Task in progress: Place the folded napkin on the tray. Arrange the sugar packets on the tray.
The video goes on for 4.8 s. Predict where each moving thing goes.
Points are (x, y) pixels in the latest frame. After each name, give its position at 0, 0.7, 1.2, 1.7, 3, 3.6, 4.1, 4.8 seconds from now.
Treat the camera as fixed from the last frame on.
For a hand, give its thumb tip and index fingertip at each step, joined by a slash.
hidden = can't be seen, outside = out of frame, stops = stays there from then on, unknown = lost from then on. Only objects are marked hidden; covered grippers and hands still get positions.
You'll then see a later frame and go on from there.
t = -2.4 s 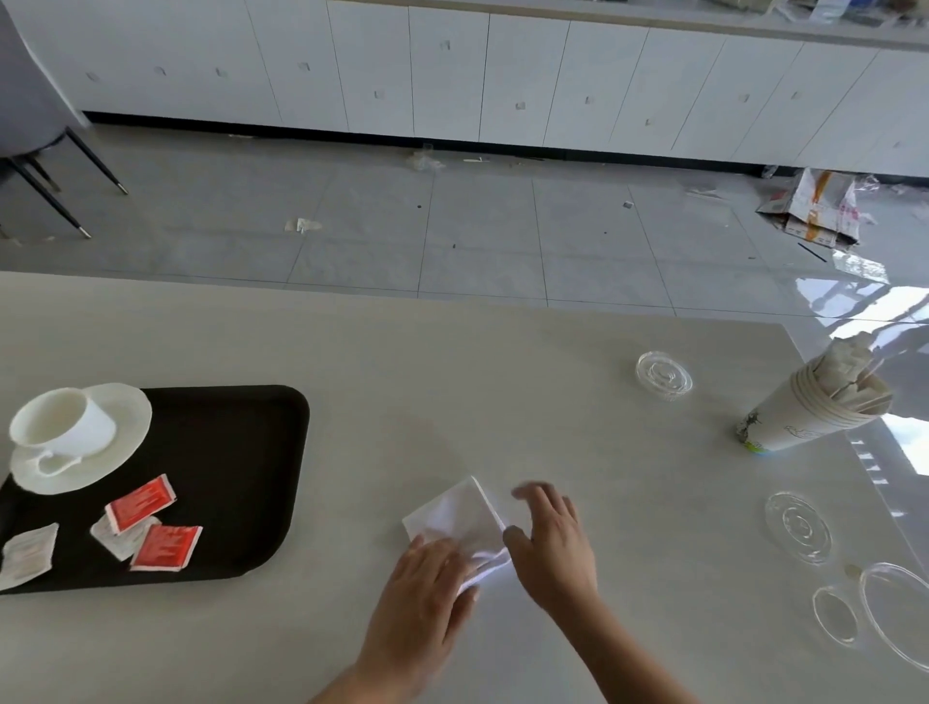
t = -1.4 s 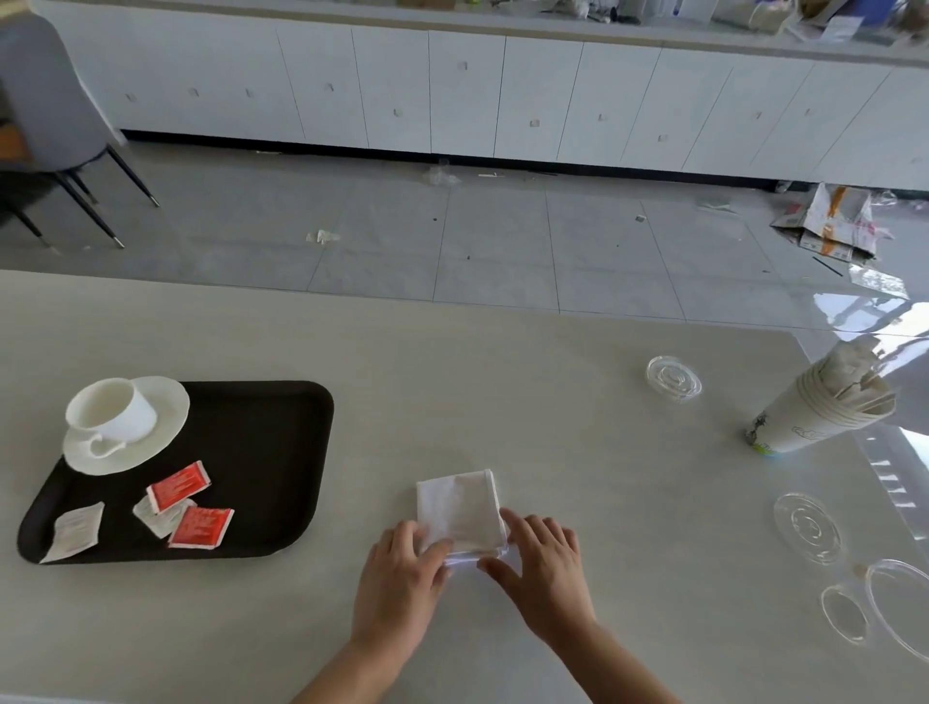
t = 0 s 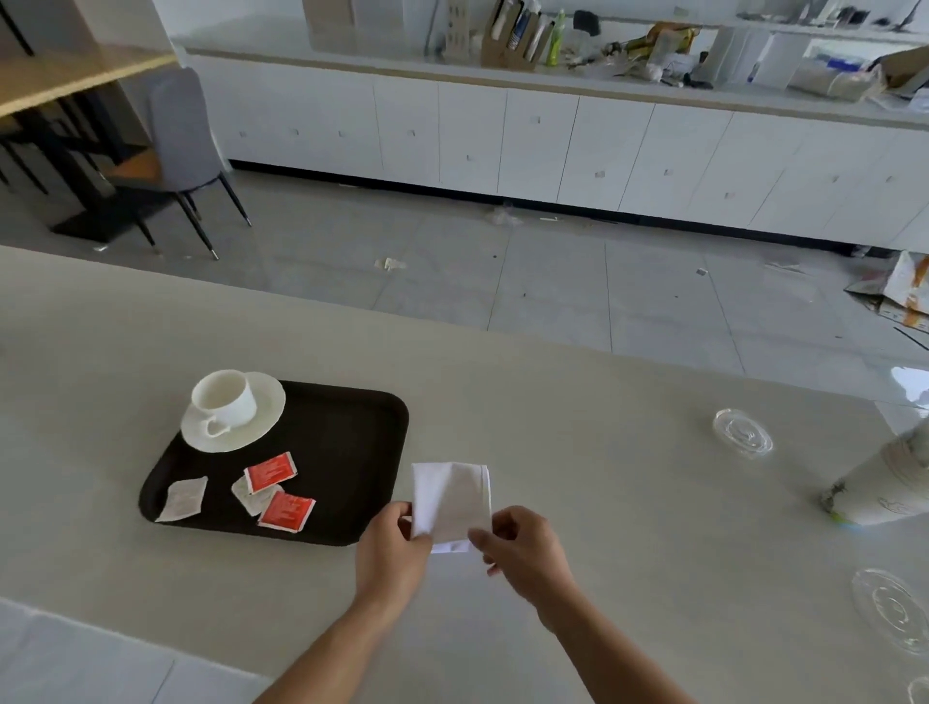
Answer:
white folded napkin: (451, 504) (349, 444) (353, 423) stops
red sugar packet: (270, 472) (270, 472) (270, 472) (270, 472) (274, 477) (294, 473) (343, 500) (352, 499)
white and brown sugar packet: (183, 499) (183, 499) (183, 499) (183, 499) (196, 496) (202, 494) (212, 494) (235, 491)
left hand: (428, 532)/(426, 516) (324, 455)/(325, 440) (328, 434)/(328, 418) (327, 457)/(334, 424) (202, 517)/(201, 472) (198, 518)/(201, 476) (202, 502)/(211, 477) (227, 490)/(240, 476)
right hand: (474, 537)/(487, 539) (364, 468)/(368, 470) (367, 442)/(371, 441) (364, 445)/(379, 430) (269, 475)/(275, 435) (284, 460)/(288, 458) (340, 487)/(343, 492) (292, 515)/(299, 499)

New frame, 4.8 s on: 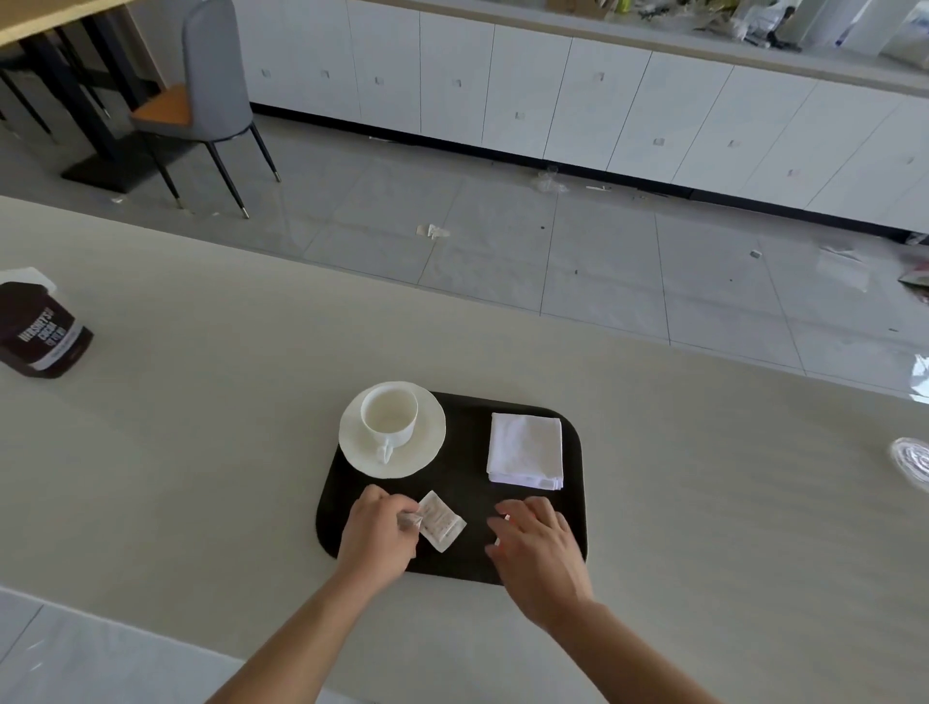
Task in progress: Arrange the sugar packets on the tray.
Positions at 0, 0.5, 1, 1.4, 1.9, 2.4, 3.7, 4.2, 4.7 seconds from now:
white and brown sugar packet: (409, 520) (412, 520) (411, 525) (410, 529) (423, 510) (441, 511) (419, 510) (449, 520) (461, 521)
white and brown sugar packet: (440, 521) (440, 521) (441, 516) (427, 540) (417, 537) (408, 526) (434, 538) stops
left hand: (408, 522)/(417, 505) (413, 560)/(416, 553) (419, 541)/(413, 502) (397, 539)/(409, 500) (405, 520)/(405, 501) (406, 516)/(406, 498) (404, 508)/(397, 490) (438, 508)/(433, 497) (457, 522)/(450, 501)
right hand: (491, 554)/(492, 536) (465, 509)/(467, 506) (444, 503)/(453, 490) (430, 504)/(436, 509) (439, 518)/(443, 506) (449, 503)/(453, 499) (435, 506)/(440, 488) (461, 519)/(462, 511) (470, 517)/(473, 502)

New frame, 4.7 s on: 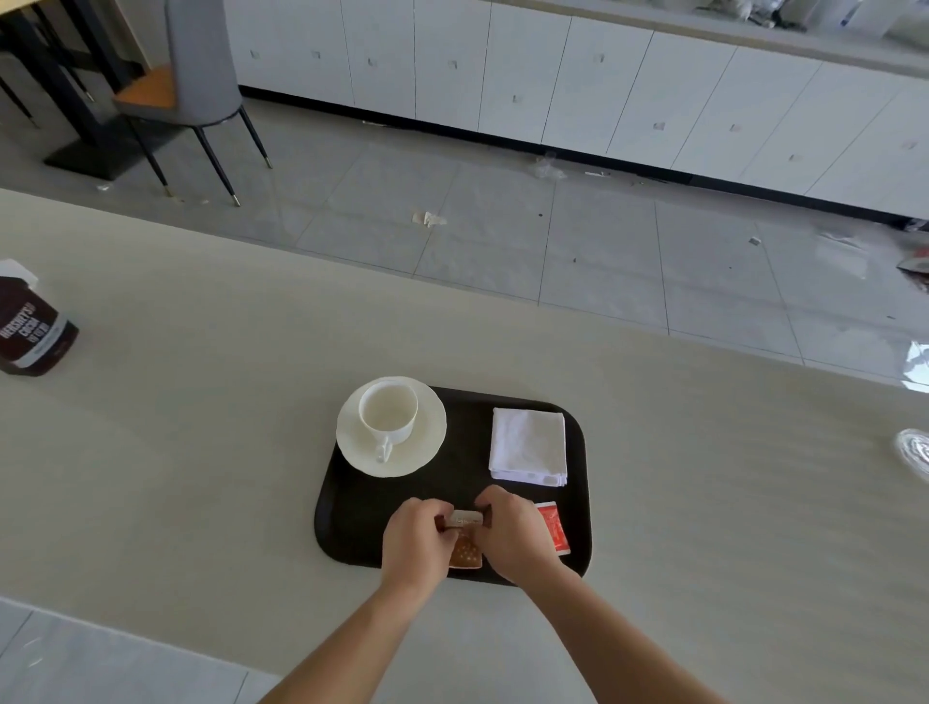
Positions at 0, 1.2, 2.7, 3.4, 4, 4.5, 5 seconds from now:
red sugar packet: (552, 528) (534, 539) (516, 533) (502, 540) stops
white and brown sugar packet: (463, 520) (462, 538) stops
left hand: (459, 520)/(451, 499) (413, 536)/(417, 511) (413, 539)/(419, 510) (459, 525)/(446, 505) (459, 523)/(452, 498) (466, 532)/(458, 501) (469, 534)/(456, 504)
right hand: (472, 515)/(475, 500) (528, 552)/(542, 528) (510, 522)/(532, 505) (503, 520)/(516, 512) (495, 522)/(505, 503) (497, 526)/(499, 501) (497, 522)/(496, 500)

